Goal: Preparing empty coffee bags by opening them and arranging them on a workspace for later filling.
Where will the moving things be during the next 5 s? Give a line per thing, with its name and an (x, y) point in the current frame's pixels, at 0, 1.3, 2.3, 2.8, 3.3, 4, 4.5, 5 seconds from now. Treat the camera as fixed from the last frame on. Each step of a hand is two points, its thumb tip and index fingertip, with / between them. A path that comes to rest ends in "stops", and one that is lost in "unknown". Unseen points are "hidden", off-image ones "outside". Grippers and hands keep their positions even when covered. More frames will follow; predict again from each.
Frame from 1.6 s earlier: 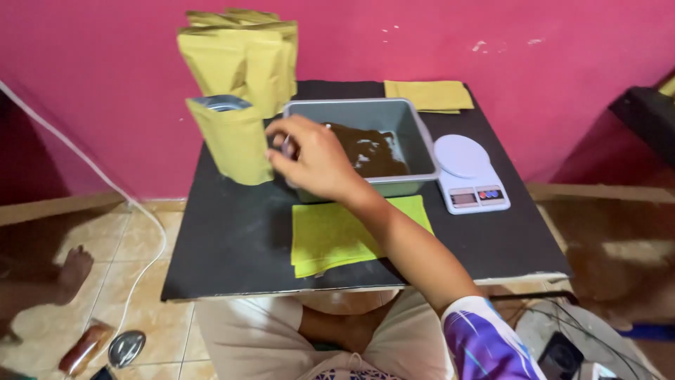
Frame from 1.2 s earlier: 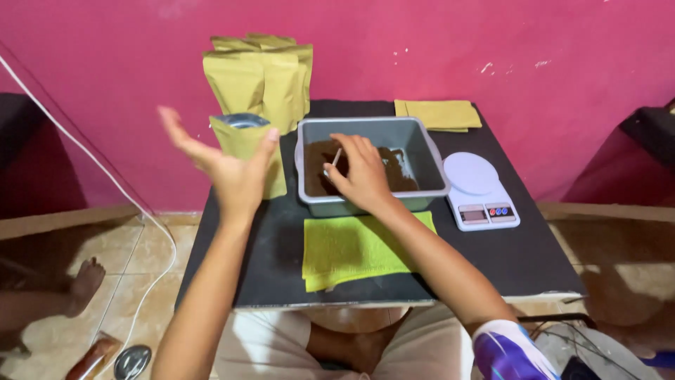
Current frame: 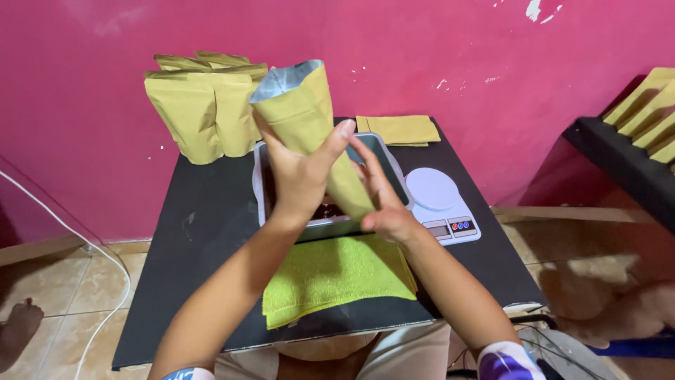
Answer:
yellow-brown stand-up coffee pouch: (314, 139) (385, 148) (402, 152) (412, 154) (400, 154) (401, 149) (377, 134) (355, 134)
left hand: (352, 131)/(280, 88) (273, 183)/(276, 178) (258, 180)/(261, 177) (254, 179)/(255, 176) (259, 178)/(258, 173) (260, 179)/(260, 166) (267, 184)/(254, 168) (341, 147)/(332, 110)
right hand: (365, 231)/(349, 138) (371, 125)/(436, 107) unknown

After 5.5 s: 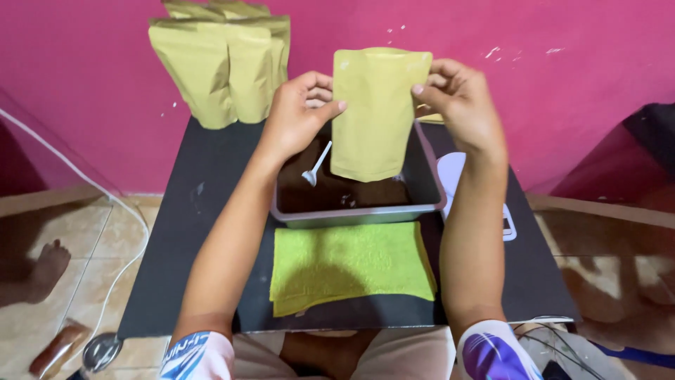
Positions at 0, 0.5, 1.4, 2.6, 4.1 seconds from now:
yellow-brown stand-up coffee pouch: (374, 114) (407, 102) (373, 114) (353, 116) (357, 95)
small white plastic spoon: (319, 164) (319, 167) (297, 132) stops
left hand: (341, 110)/(340, 93) (323, 164)/(329, 155) (306, 87)/(306, 65) (319, 107)/(315, 99) (327, 118)/(316, 104)
right hand: (415, 90)/(414, 68) (451, 87)/(450, 75) (417, 96)/(410, 83) (396, 102)/(396, 93) (388, 117)/(394, 102)

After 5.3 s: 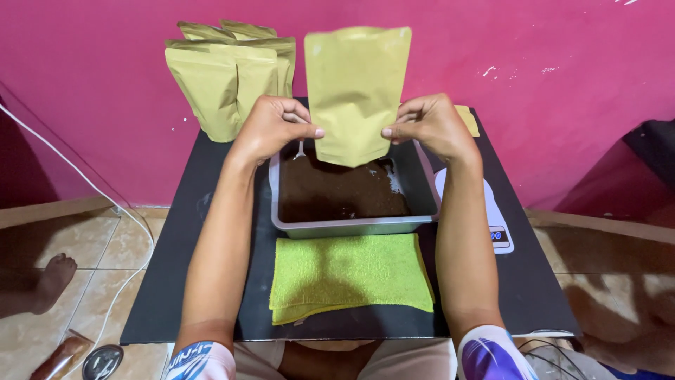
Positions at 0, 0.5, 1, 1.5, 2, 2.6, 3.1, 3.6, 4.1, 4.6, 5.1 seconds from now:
yellow-brown stand-up coffee pouch: (355, 95) (360, 104) (359, 110) (355, 114) (354, 119) (362, 112) (358, 95) (364, 86) (357, 75) (349, 98) (356, 136)
left hand: (320, 136)/(313, 124) (324, 124)/(318, 118) (321, 121)/(317, 124) (322, 130)/(317, 123) (326, 129)/(319, 123) (324, 136)/(320, 125) (324, 131)/(317, 121) (324, 138)/(322, 122) (324, 133)/(317, 123) (325, 148)/(324, 129) (322, 124)/(318, 116)
right hand: (386, 134)/(392, 123) (387, 128)/(392, 126) (389, 128)/(386, 120) (387, 124)/(390, 112) (386, 126)/(388, 117) (397, 116)/(401, 111) (385, 130)/(390, 122) (393, 121)/(397, 108) (382, 133)/(388, 124) (380, 147)/(385, 135) (396, 124)/(398, 109)

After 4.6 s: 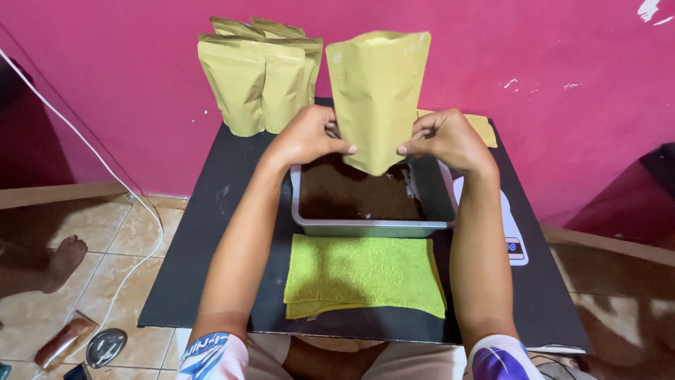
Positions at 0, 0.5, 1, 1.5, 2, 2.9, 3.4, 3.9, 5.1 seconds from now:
yellow-brown stand-up coffee pouch: (377, 101) (381, 140) (375, 147) (377, 139) (385, 146) (400, 109) (393, 84) (408, 75) (383, 119)
left hand: (350, 149)/(349, 130) (350, 125)/(346, 117) (354, 125)/(354, 118) (353, 124)/(347, 102) (366, 136)/(363, 136) (356, 123)/(359, 94) (352, 123)/(350, 104) (353, 130)/(349, 114) (352, 128)/(345, 122)
right hand: (403, 152)/(409, 140) (421, 130)/(424, 116) (409, 134)/(409, 129) (417, 127)/(414, 123) (406, 130)/(406, 130) (456, 95)/(454, 88) (416, 128)/(417, 116) (418, 130)/(421, 115) (410, 136)/(412, 128)

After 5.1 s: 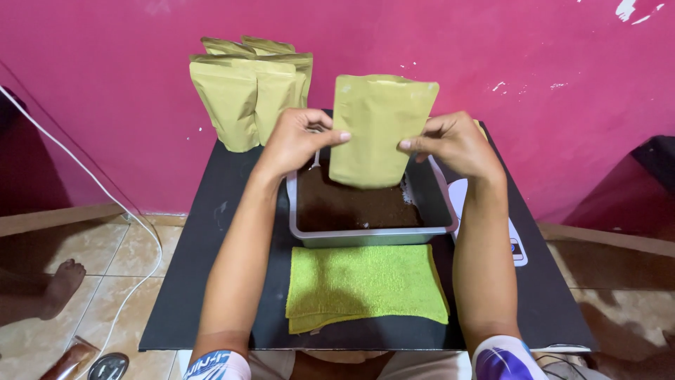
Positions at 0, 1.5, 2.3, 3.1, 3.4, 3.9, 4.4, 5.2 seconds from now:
yellow-brown stand-up coffee pouch: (377, 131) (375, 163) (402, 117) (420, 89) (443, 68) (425, 76) stops
left hand: (346, 141)/(339, 135) (367, 136)/(362, 123) (358, 158)/(354, 108) (315, 93)/(322, 74) (253, 72)/(248, 59) (260, 76)/(258, 67) (265, 82)/(258, 71) (269, 121)/(200, 97)
right hand: (404, 146)/(405, 138) (397, 146)/(395, 130) (429, 116)/(467, 60) (452, 101)/(453, 99) (470, 88)/(466, 94) (453, 96)/(455, 96) (448, 93)/(468, 79) (477, 54)/(477, 64)

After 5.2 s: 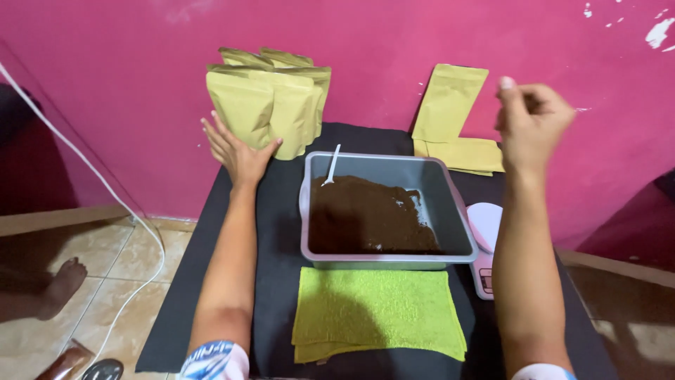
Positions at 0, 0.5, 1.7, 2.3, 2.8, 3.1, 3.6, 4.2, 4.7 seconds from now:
yellow-brown stand-up coffee pouch: (243, 109) (233, 122) (410, 243) (400, 245) (406, 246) (418, 267) (420, 305) (407, 331) (426, 325)
left hand: (281, 138)/(213, 113) (264, 128)/(204, 105) (411, 256)/(416, 136) (413, 259)/(419, 142) (415, 270)/(425, 160) (404, 255)/(412, 191) (405, 236)/(406, 229) (407, 259)/(399, 252) (405, 265)/(396, 262)
right hand: (503, 85)/(502, 95) (541, 135)/(543, 144) (420, 192)/(422, 161) (423, 186)/(426, 163) (430, 183)/(431, 178) (429, 205)/(423, 199) (434, 236)/(431, 233) (418, 252)/(417, 268) (426, 249)/(424, 264)

